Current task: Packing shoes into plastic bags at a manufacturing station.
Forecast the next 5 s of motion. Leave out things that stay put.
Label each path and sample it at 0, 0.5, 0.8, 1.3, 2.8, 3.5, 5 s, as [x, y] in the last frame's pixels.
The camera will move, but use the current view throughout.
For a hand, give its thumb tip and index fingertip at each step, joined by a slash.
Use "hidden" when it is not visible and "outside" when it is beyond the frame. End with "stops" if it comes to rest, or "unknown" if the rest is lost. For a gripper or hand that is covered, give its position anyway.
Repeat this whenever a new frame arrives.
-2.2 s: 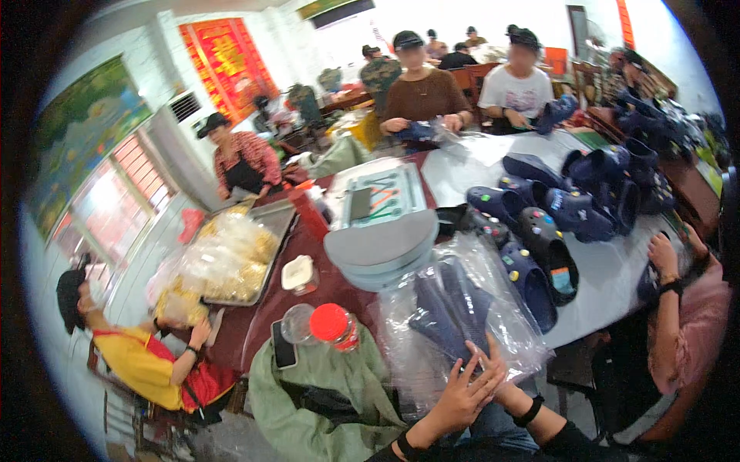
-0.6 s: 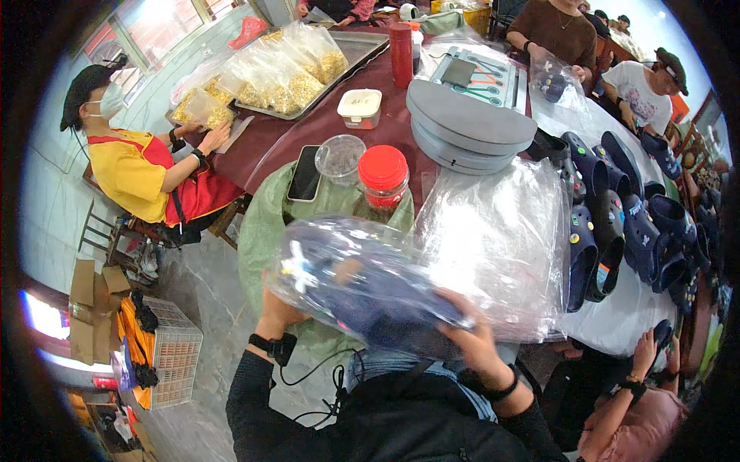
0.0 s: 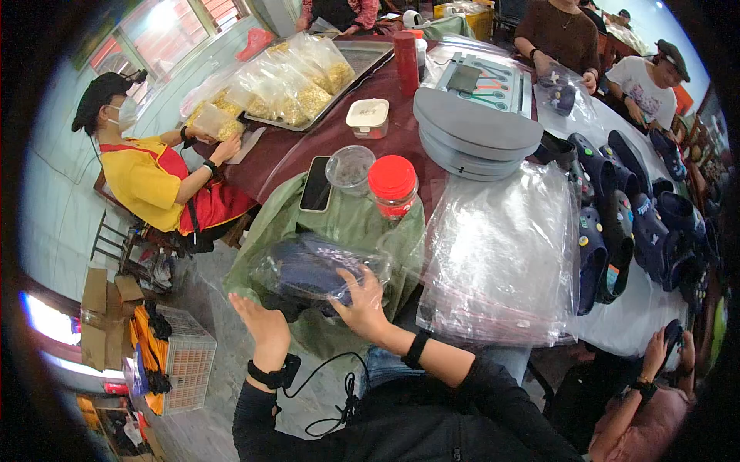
navy clogs in a clear plastic bag: [318, 271] [334, 286] stops
black clog with charms and a tag: [616, 245] [616, 245] [616, 245] [616, 245] [539, 367] [517, 348] [532, 295]
clear plastic bag: [501, 254] [501, 254] [501, 254] [501, 254] [501, 254] [508, 252] [518, 245]
left hand: [270, 314]/[258, 303] [266, 313]/[261, 318] [267, 310]/[260, 310] [303, 294]/[294, 296] [456, 273]/[475, 264] [484, 217]/[483, 215] [492, 279]/[505, 268]
right hand: [334, 299]/[347, 268] [364, 346]/[369, 326] [381, 346]/[380, 340] [382, 339]/[384, 332] [563, 443]/[578, 406] [518, 439]/[531, 397] [496, 364]/[502, 345]

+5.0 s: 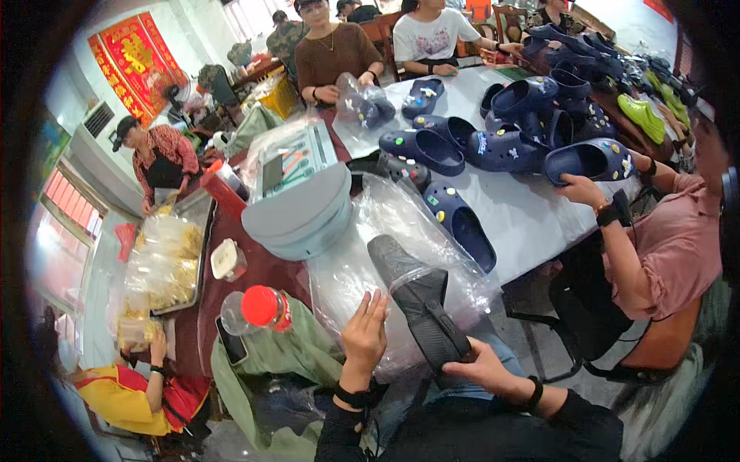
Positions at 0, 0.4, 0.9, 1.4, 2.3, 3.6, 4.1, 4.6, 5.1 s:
black clog with charms and a tag: [419, 300] [417, 292] [415, 268] [416, 259] [400, 263] [399, 243] [391, 239] stops
clear plastic bag: [399, 263] [393, 270] [404, 269] [398, 258] [391, 260] [396, 269] [399, 271] [401, 271] [381, 282]
left hand: [384, 312]/[384, 298] [390, 326]/[391, 311] [433, 358]/[438, 342] [416, 349]/[392, 332] [372, 332]/[371, 319] [382, 327]/[388, 321] [380, 313]/[389, 317] [371, 319]/[382, 322] [341, 323]/[349, 324]
right hand: [445, 367]/[442, 348] [444, 361]/[443, 341] [435, 343]/[434, 330] [436, 314]/[435, 303] [415, 327]/[416, 326] [464, 316]/[456, 303] [434, 169]/[440, 160] [417, 168]/[432, 161] [399, 175]/[429, 166]

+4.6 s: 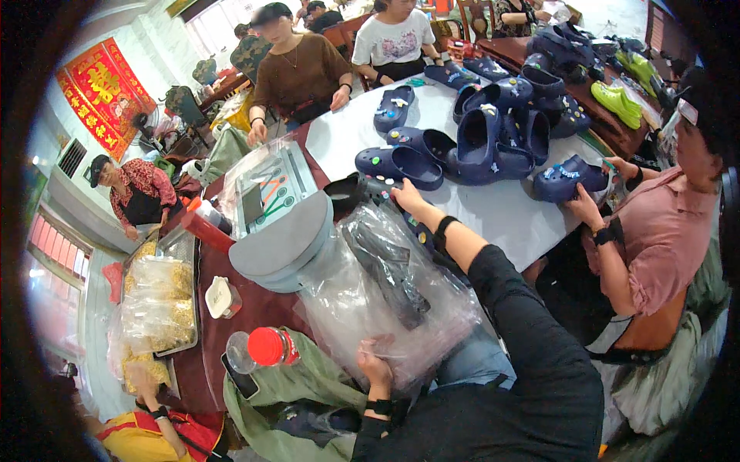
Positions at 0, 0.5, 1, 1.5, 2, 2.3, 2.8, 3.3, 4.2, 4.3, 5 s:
black clog with charms and a tag: [386, 263] [386, 263] [386, 263] [386, 263] [386, 263] [386, 263] [386, 263] [386, 263] [386, 263] [386, 263] [347, 289]
black clog with charms: [368, 189] [361, 192] [381, 162] [466, 343] [409, 386] [381, 409] [421, 376] [375, 341] [378, 327] [377, 326] [384, 278]
clear plastic bag: [387, 291] [370, 304] [374, 300] [367, 301] [367, 292] [372, 298] [372, 302] [368, 296] [373, 307] [373, 308] [375, 294]
left hand: [366, 341]/[377, 343] [339, 350]/[346, 348] [342, 347]/[353, 344] [366, 346]/[347, 339] [364, 344]/[361, 333] [363, 360]/[370, 341] [358, 349]/[341, 331] [360, 355]/[331, 337] [376, 371]/[359, 349] [372, 368]/[356, 347] [372, 360]/[368, 340]
right hand: [389, 188]/[403, 177] [372, 197]/[400, 183] [386, 171]/[415, 154] [468, 272]/[464, 263] [473, 399]/[435, 336] [458, 420]/[414, 375] [475, 386]/[445, 347] [407, 368]/[401, 325] [393, 361]/[383, 330] [395, 362]/[381, 335] [400, 353]/[388, 338]

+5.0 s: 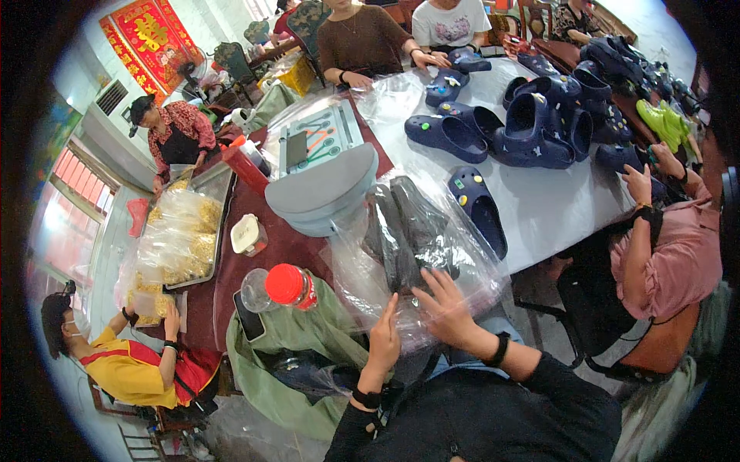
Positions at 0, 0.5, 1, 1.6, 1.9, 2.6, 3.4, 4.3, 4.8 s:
black clog with charms and a tag: [390, 234] [390, 231] [438, 240] [298, 387] [291, 400] hidden hidden hidden hidden
black clog with charms: [428, 231] [429, 245] [412, 241] [255, 393] [266, 399] [299, 375] stops
clear plastic bag: [414, 248] [413, 253] [425, 243] [250, 401] [264, 406] [302, 376] stops
navy clog with charms and an N badge: [525, 125] [525, 125] [525, 125] [525, 125] [525, 125] [525, 125] [528, 124] [508, 226] [498, 349]
left hand: [395, 316]/[395, 295] [399, 314]/[403, 293] [339, 361]/[325, 344] [283, 405]/[278, 404] [256, 442]/[255, 439] [284, 401]/[278, 397] [414, 303]/[406, 288] [412, 310]/[406, 285] [395, 311]/[395, 280]
right hand: [425, 314]/[417, 295] [422, 314]/[412, 275] [459, 278]/[484, 235] [363, 389]/[341, 357] [346, 385]/[322, 388] [360, 379]/[336, 365] [519, 157]/[537, 143] [571, 252]/[554, 238] [567, 323]/[539, 320]

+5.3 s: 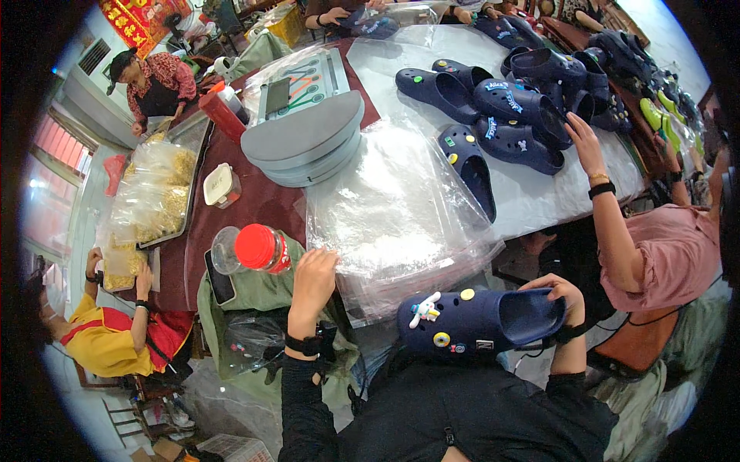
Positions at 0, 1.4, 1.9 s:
navy clog with charms and an N badge: [480, 320] [465, 302] [468, 294]
left hand: [334, 266]/[339, 256] [356, 246]/[371, 236] [352, 214]/[355, 200]
right hand: [555, 302]/[521, 293] [546, 312]/[519, 294] [532, 309]/[511, 297]

